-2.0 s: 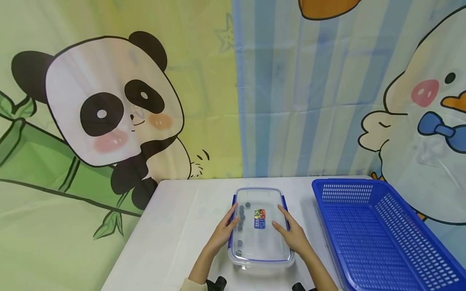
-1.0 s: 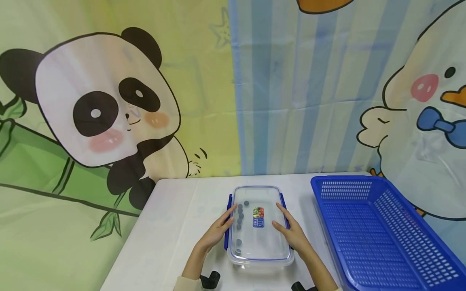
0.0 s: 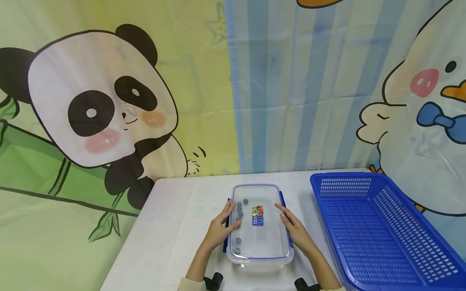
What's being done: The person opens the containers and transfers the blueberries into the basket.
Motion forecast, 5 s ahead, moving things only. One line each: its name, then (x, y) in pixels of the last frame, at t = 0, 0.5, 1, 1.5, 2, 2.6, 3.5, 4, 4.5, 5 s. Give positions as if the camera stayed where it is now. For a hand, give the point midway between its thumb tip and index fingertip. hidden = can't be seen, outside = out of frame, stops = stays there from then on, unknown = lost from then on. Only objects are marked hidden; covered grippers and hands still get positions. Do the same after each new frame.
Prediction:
clear plastic lid with blue seal and label: (258, 222) (258, 222) (258, 223) (258, 222) (258, 222) (258, 222) (258, 219) (251, 210) (185, 212) (174, 224)
left hand: (235, 214) (235, 214) (235, 214) (235, 214) (233, 214) (233, 214) (233, 212) (223, 205) (161, 206) (153, 220)
right hand: (277, 210) (278, 212) (278, 213) (276, 215) (279, 217) (279, 216) (280, 212) (274, 203) (211, 205) (195, 219)

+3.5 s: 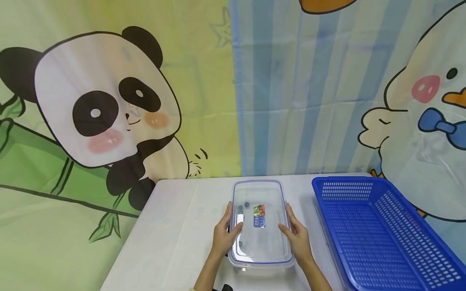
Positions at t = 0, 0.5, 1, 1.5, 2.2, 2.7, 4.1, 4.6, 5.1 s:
clear plastic lid with blue seal and label: (260, 221) (253, 213) (188, 214) (175, 226) (181, 232) stops
left hand: (234, 214) (225, 207) (163, 207) (154, 221) (162, 226) (160, 219) (229, 227) stops
right hand: (282, 215) (276, 206) (213, 207) (196, 221) (200, 227) (190, 230) (242, 260) stops

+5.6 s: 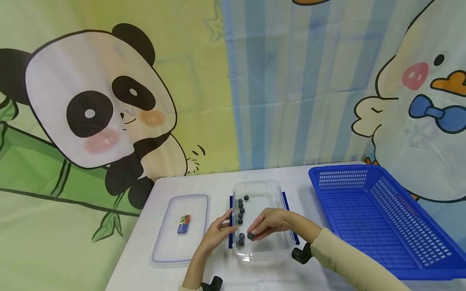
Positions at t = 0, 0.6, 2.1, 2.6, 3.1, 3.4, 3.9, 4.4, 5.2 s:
blueberry: (250, 236) (329, 189) (342, 213) stops
blueberry: (241, 242) (241, 242) (241, 242) (241, 242) (241, 242) (240, 241) (240, 244) (241, 227) (327, 184)
right hand: (250, 234) (329, 190) unknown

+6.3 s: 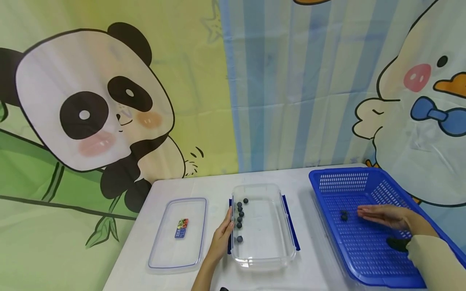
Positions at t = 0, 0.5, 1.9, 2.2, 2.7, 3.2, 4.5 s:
blueberry: (240, 239) (240, 239) (240, 239) (240, 239) (240, 240) (239, 240) (349, 204)
right hand: (363, 209) (302, 193) (243, 234) (243, 234) (240, 240) (240, 240) (354, 205)

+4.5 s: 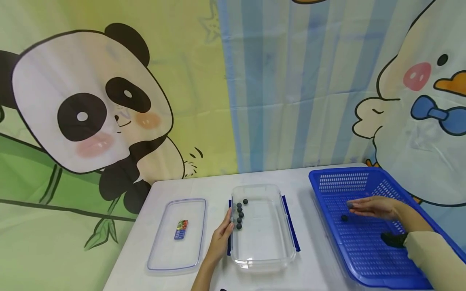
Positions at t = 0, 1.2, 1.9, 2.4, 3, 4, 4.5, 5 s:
blueberry: (349, 205) hidden (330, 210) stops
blueberry: (239, 226) (239, 226) (239, 226) (239, 228) (240, 226) (347, 197) (358, 217) (346, 215)
right hand: (354, 205) (272, 193) (241, 223) (239, 226) (238, 224) (349, 197) (360, 215) (348, 199)

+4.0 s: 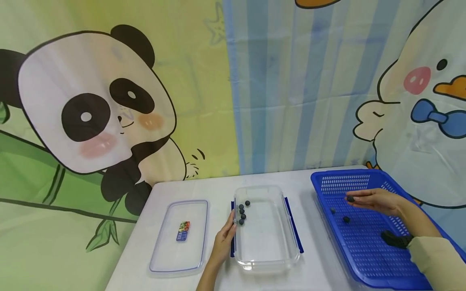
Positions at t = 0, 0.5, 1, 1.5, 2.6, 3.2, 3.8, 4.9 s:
blueberry: (350, 199) (361, 219) (349, 216) stops
blueberry: (241, 221) (241, 221) (241, 221) (241, 221) (241, 221) (242, 226) (244, 209) (359, 219)
right hand: (352, 198) (363, 217) (351, 200) (276, 193) (244, 220) (239, 225) (245, 208) (360, 218)

